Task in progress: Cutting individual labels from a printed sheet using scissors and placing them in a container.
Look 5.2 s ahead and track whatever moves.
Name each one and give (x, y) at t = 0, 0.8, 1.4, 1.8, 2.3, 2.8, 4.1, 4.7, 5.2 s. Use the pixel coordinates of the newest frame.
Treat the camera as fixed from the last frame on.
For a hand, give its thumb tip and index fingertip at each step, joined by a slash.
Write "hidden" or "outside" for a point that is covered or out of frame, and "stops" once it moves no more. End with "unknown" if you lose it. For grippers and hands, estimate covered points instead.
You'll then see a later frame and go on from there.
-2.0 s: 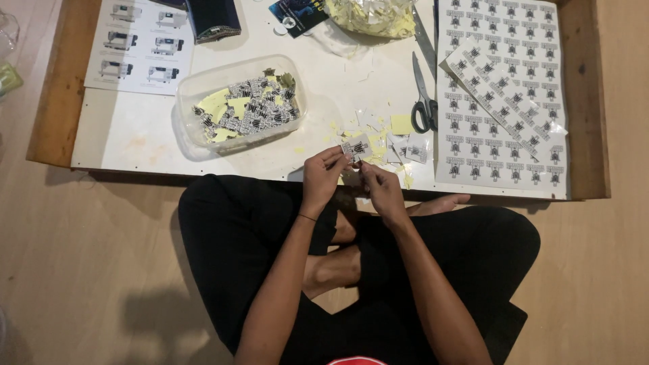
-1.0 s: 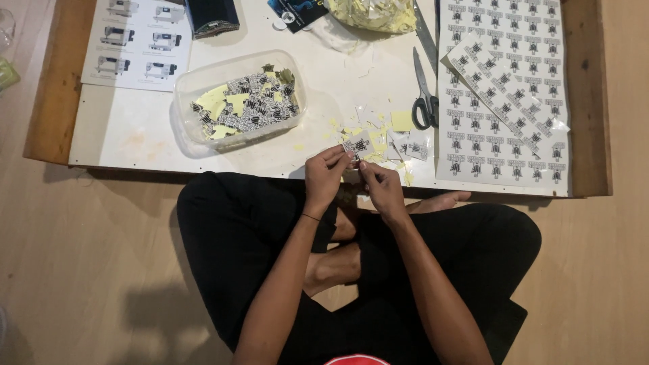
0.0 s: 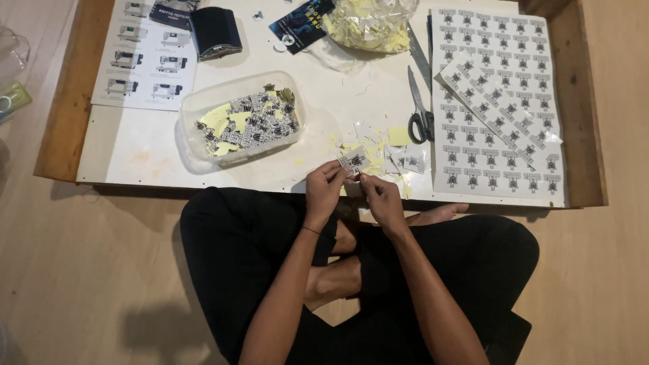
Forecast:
small printed label: (355, 160) (351, 166) (353, 167) (354, 167) (351, 164) (351, 165) (355, 173) (357, 179) (361, 179)
left hand: (345, 168)/(346, 163) (344, 169)/(345, 161) (352, 172)/(346, 159) (356, 172)/(346, 160) (358, 173)/(346, 165) stops

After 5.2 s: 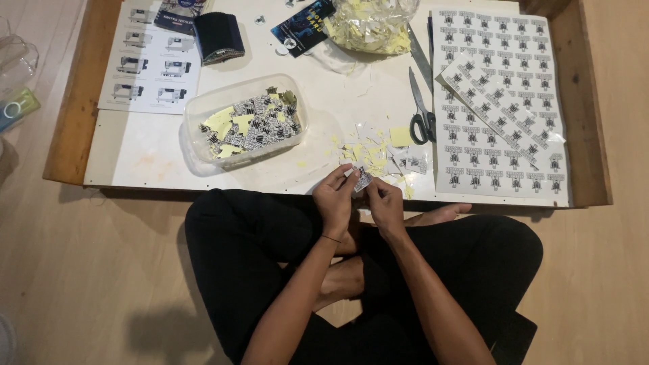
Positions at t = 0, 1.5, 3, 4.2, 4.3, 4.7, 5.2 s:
small printed label: (362, 179) (352, 177) (349, 170) (353, 165) stops
left hand: (362, 171)/(352, 163) (354, 177)/(360, 160) (354, 168)/(350, 184) (353, 171)/(345, 170) (350, 170)/(346, 171) stops
right hand: (368, 179)/(360, 197) (362, 179)/(360, 180) (363, 176)/(364, 203) (366, 176)/(357, 184) (367, 176)/(361, 198) (361, 178)/(361, 203) (362, 178)/(364, 203)

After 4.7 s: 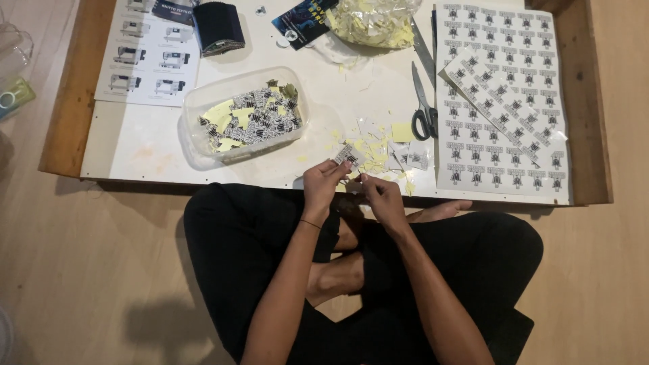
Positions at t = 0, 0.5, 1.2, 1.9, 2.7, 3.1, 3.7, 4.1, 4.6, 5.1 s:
small printed label: (348, 157) (352, 159) (351, 159) (353, 163) (365, 164) (359, 153) (364, 160) (364, 160) (353, 157) (352, 158)
small black thread snips: (361, 175) (360, 175) (363, 175) (360, 176) (384, 176) (368, 177) (361, 177) stops
right hand: (361, 173)/(361, 198) (362, 173)/(364, 198) (363, 173)/(361, 198) (361, 173)/(363, 201) (369, 172)/(368, 171) (370, 168)/(359, 182) (361, 174)/(363, 200) (361, 172)/(364, 198) (369, 173)/(359, 188) (363, 172)/(362, 198)

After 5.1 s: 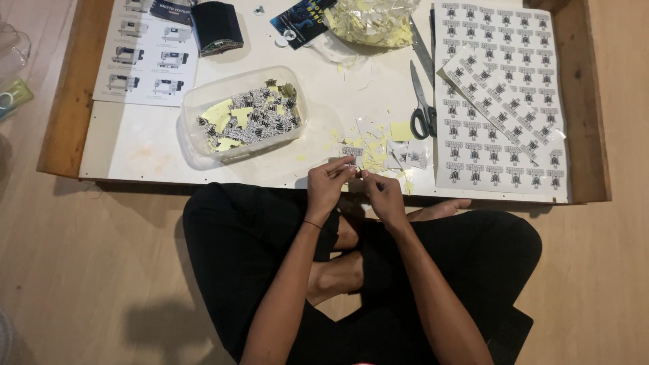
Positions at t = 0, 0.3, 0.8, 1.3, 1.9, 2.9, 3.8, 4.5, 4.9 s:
small black thread snips: (360, 173) (361, 173) (362, 171) (360, 174) (359, 176) (359, 175) (384, 175) (360, 174) (360, 175)
right hand: (363, 172)/(362, 197) (363, 170)/(367, 197) (365, 169)/(363, 196) (359, 173)/(361, 198) (363, 173)/(365, 200) (365, 175)/(357, 192) (368, 171)/(368, 169) (362, 170)/(361, 193) (362, 173)/(360, 196)

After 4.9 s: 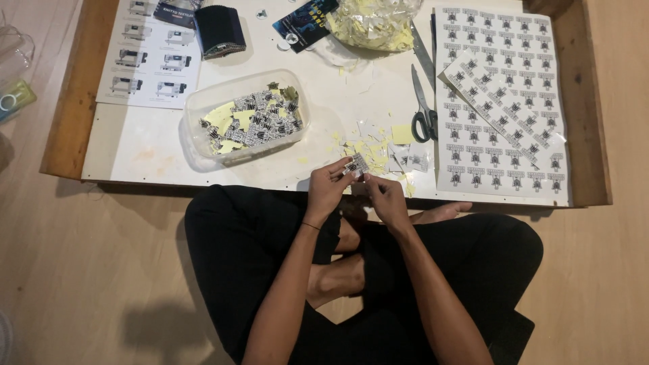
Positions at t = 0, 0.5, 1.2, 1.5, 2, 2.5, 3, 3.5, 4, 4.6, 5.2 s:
small printed label: (356, 165) (355, 164) (370, 162) (364, 167) (351, 167) (350, 164) (352, 164) (355, 165) (358, 166) (358, 169) (358, 172)
small black thread snips: (362, 177) (364, 184) (393, 173) (387, 175) (373, 171) (366, 170) (367, 170) (368, 167) (369, 168) (384, 174) (371, 171)
left hand: (353, 173)/(349, 156) (353, 173)/(348, 156) (349, 173)/(351, 164) (352, 168)/(354, 160) (355, 166)/(351, 162) (354, 166)/(351, 163) (357, 166)/(349, 165) (363, 166)/(353, 166) (366, 167)/(357, 167) (366, 172)/(360, 172) (350, 162)/(348, 159)
right hand: (364, 176)/(362, 198) (366, 179)/(359, 191) (379, 169)/(379, 171) (373, 171)/(374, 173) (380, 170)/(365, 166) (371, 173)/(358, 171) (373, 173)/(363, 169) (374, 170)/(361, 182) (374, 166)/(367, 189) (367, 169)/(368, 162) (378, 166)/(362, 166)

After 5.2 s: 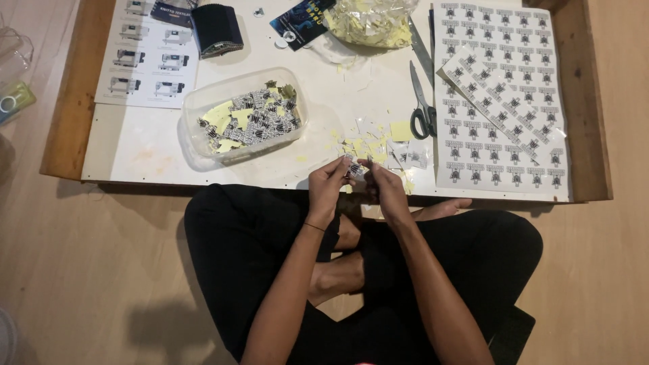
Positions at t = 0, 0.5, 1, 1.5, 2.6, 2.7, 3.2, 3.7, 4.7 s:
left hand: (348, 161)/(346, 157) (352, 166)/(348, 161) (359, 166)/(353, 162) (355, 168)/(353, 165) (353, 167)/(352, 166) (355, 169)/(354, 167) (356, 174)/(356, 170) (356, 174)/(356, 170) (357, 167)/(352, 163)
right hand: (376, 164)/(360, 164) (365, 173)/(355, 168) (368, 174)/(359, 165) (365, 173)/(356, 180) (369, 171)/(360, 185) (366, 170)/(358, 186) (362, 171)/(362, 193) (361, 171)/(361, 191) (367, 173)/(355, 168)

